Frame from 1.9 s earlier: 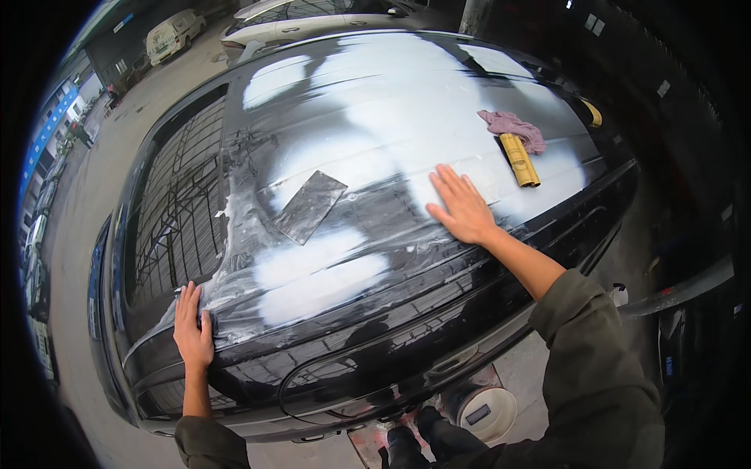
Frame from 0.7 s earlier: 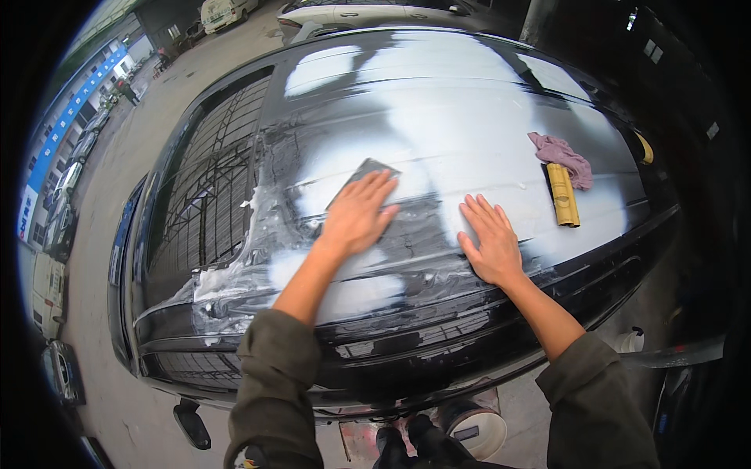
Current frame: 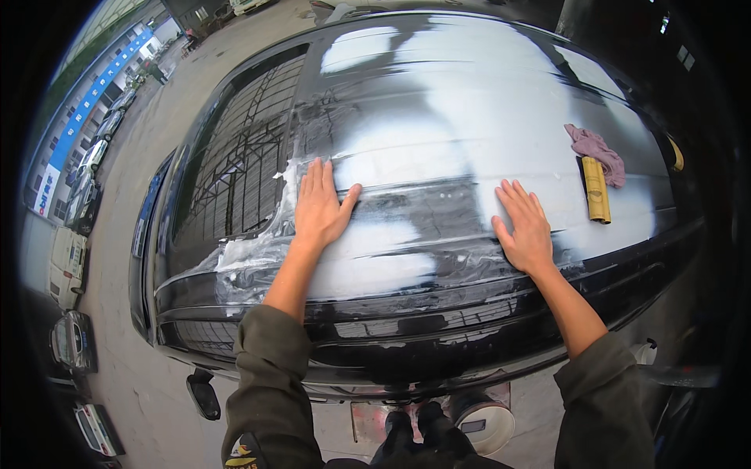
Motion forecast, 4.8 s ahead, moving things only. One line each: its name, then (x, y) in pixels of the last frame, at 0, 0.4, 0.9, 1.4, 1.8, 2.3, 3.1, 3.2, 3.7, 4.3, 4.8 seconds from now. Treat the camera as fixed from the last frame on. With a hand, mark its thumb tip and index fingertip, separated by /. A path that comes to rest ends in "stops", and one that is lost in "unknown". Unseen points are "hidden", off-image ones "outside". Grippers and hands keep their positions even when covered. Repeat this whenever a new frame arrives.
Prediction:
dark gray sandpaper sheet: (359, 174) (335, 178) (378, 188) (365, 181) (372, 184) (364, 187) (352, 194) (374, 191) (348, 172) (378, 159) (377, 149)
left hand: (364, 185)/(328, 161) (377, 187)/(341, 159) (432, 196)/(394, 163) (407, 187)/(370, 160) (413, 192)/(384, 164) (354, 187)/(324, 170) (388, 199)/(362, 176) (414, 199)/(390, 172) (379, 172)/(357, 155) (418, 167)/(386, 141) (396, 165)/(379, 136)

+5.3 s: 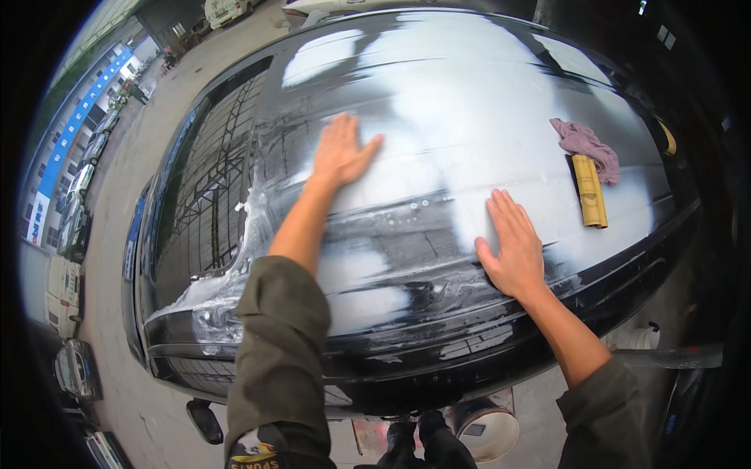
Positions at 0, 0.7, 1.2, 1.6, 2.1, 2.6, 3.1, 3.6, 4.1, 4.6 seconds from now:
dark gray sandpaper sheet: (318, 150) (302, 123) (316, 130) (328, 137) (346, 148) (346, 148) (346, 148) (327, 132) (396, 99) (371, 103)
left hand: (381, 138)/(351, 116) (335, 132)/(315, 116) (342, 139)/(313, 120) (378, 121)/(345, 112) unknown
right hand: (482, 239)/(494, 201) (479, 243)/(490, 203) (481, 239)/(490, 201) (478, 237)/(488, 202) (464, 235)/(474, 196) (480, 225)/(491, 192) (483, 227)/(491, 192) (289, 162)/(324, 120) (359, 125)/(401, 95) (368, 120)/(378, 105)

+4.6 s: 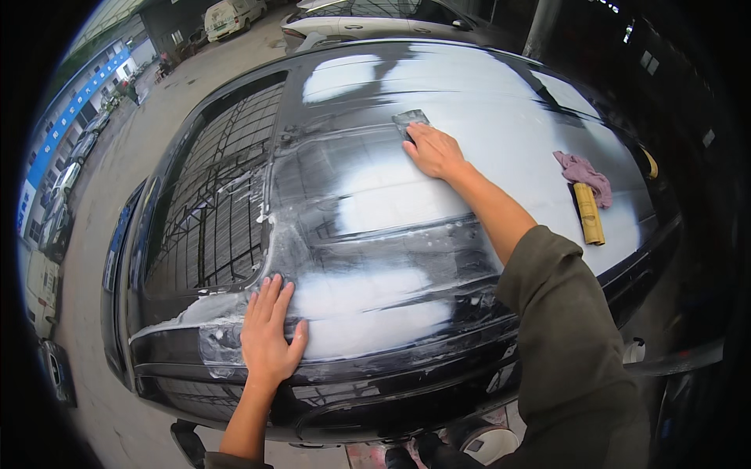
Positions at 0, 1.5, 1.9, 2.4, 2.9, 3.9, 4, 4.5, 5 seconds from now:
dark gray sandpaper sheet: (414, 128) (433, 149) (403, 168) (358, 198) (466, 176) (399, 187) (367, 192) (491, 167) (420, 168)
left hand: (300, 324)/(287, 286) (311, 315)/(299, 278) (302, 314)/(292, 278) (307, 311)/(296, 277) (312, 308)/(300, 275) (310, 313)/(298, 280) (308, 314)/(296, 281) stops
right hand: (403, 144)/(410, 131) (391, 174)/(422, 138) (410, 191)/(418, 159) (354, 210)/(347, 188) (481, 182)/(469, 170) (398, 198)/(389, 184) (352, 205)/(345, 189) (458, 178)/(465, 149) (391, 188)/(398, 155)

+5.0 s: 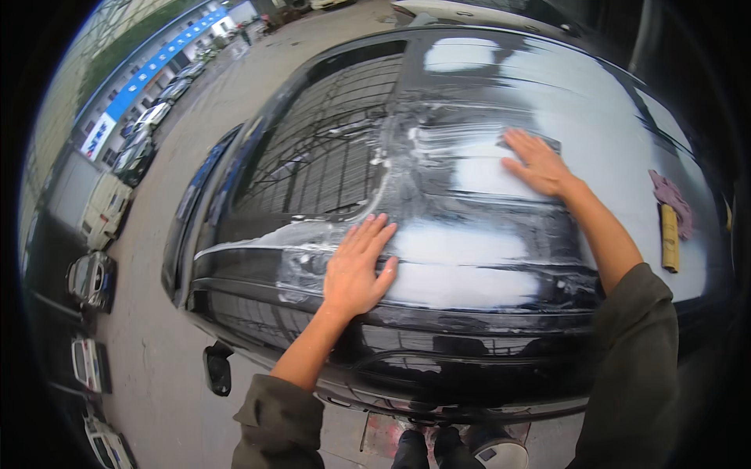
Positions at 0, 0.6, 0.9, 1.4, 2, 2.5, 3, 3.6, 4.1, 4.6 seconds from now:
dark gray sandpaper sheet: (532, 148) (494, 139) (533, 135) (594, 139) (525, 159) (515, 161) (554, 153) (569, 145) (525, 129) (476, 113)
left hand: (394, 260)/(393, 226) (387, 263)/(390, 226) (391, 265)/(393, 229) (386, 264)/(390, 227) (389, 265)/(390, 229) (383, 264)/(387, 229) (378, 262)/(384, 227) (375, 264)/(381, 229) (381, 266)/(388, 229) (391, 263)/(393, 227)
right hand: (500, 163)/(509, 135) (457, 159)/(467, 131) (479, 139)/(505, 114) (545, 129)/(569, 118) (512, 182)/(499, 156) (509, 176)/(489, 159) (511, 168)/(517, 141) (513, 156)/(530, 132) (478, 148)/(493, 120) (435, 135)/(450, 108)

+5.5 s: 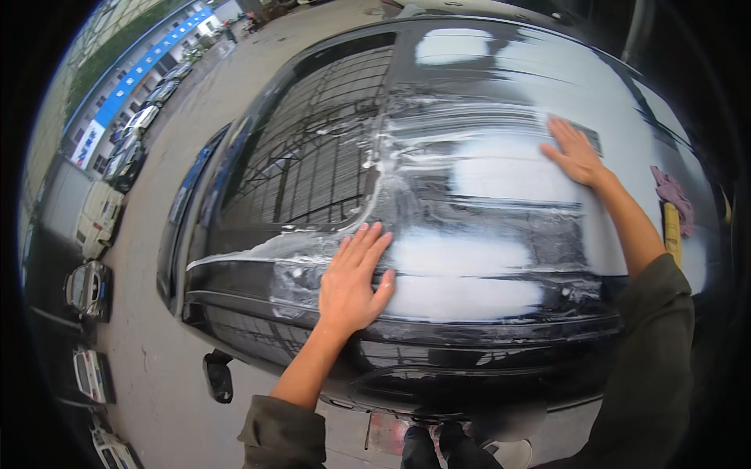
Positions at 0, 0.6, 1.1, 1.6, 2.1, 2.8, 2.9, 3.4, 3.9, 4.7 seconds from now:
dark gray sandpaper sheet: (576, 141) (552, 148) (482, 141) (462, 134) (551, 151) (536, 132) (534, 130) (525, 119) (425, 138) hidden
right hand: (528, 148)/(539, 120) (518, 182)/(518, 145) (445, 163)/(449, 135) (411, 175)/(427, 137) (528, 180)/(520, 157) (418, 171)/(441, 131) (382, 167)/(404, 128) (503, 124)/(521, 103) (387, 162)/(401, 126) unknown

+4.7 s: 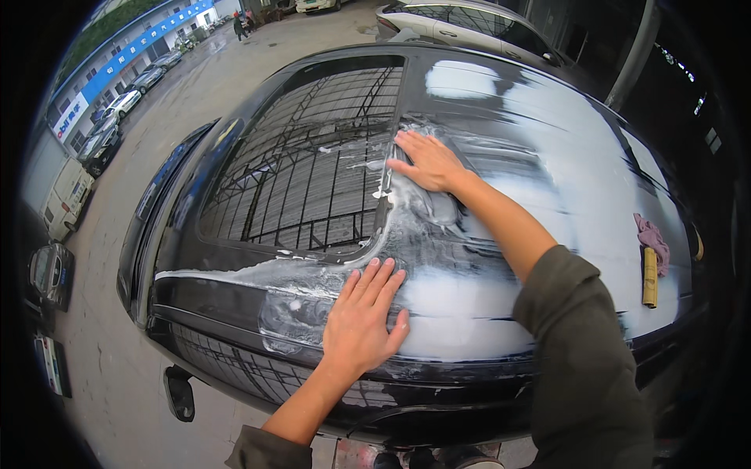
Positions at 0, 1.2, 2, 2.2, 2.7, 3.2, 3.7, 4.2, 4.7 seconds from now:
dark gray sandpaper sheet: hidden hidden (569, 215) (503, 206) (615, 276) (521, 241) (589, 264) stops
left hand: (401, 311)/(400, 272) (392, 309)/(389, 272) (375, 310)/(380, 273) (378, 307)/(383, 269) (372, 299)/(377, 266) (370, 299)/(375, 265) (370, 293)/(368, 259) (399, 296)/(368, 264) (563, 322)/(555, 280)

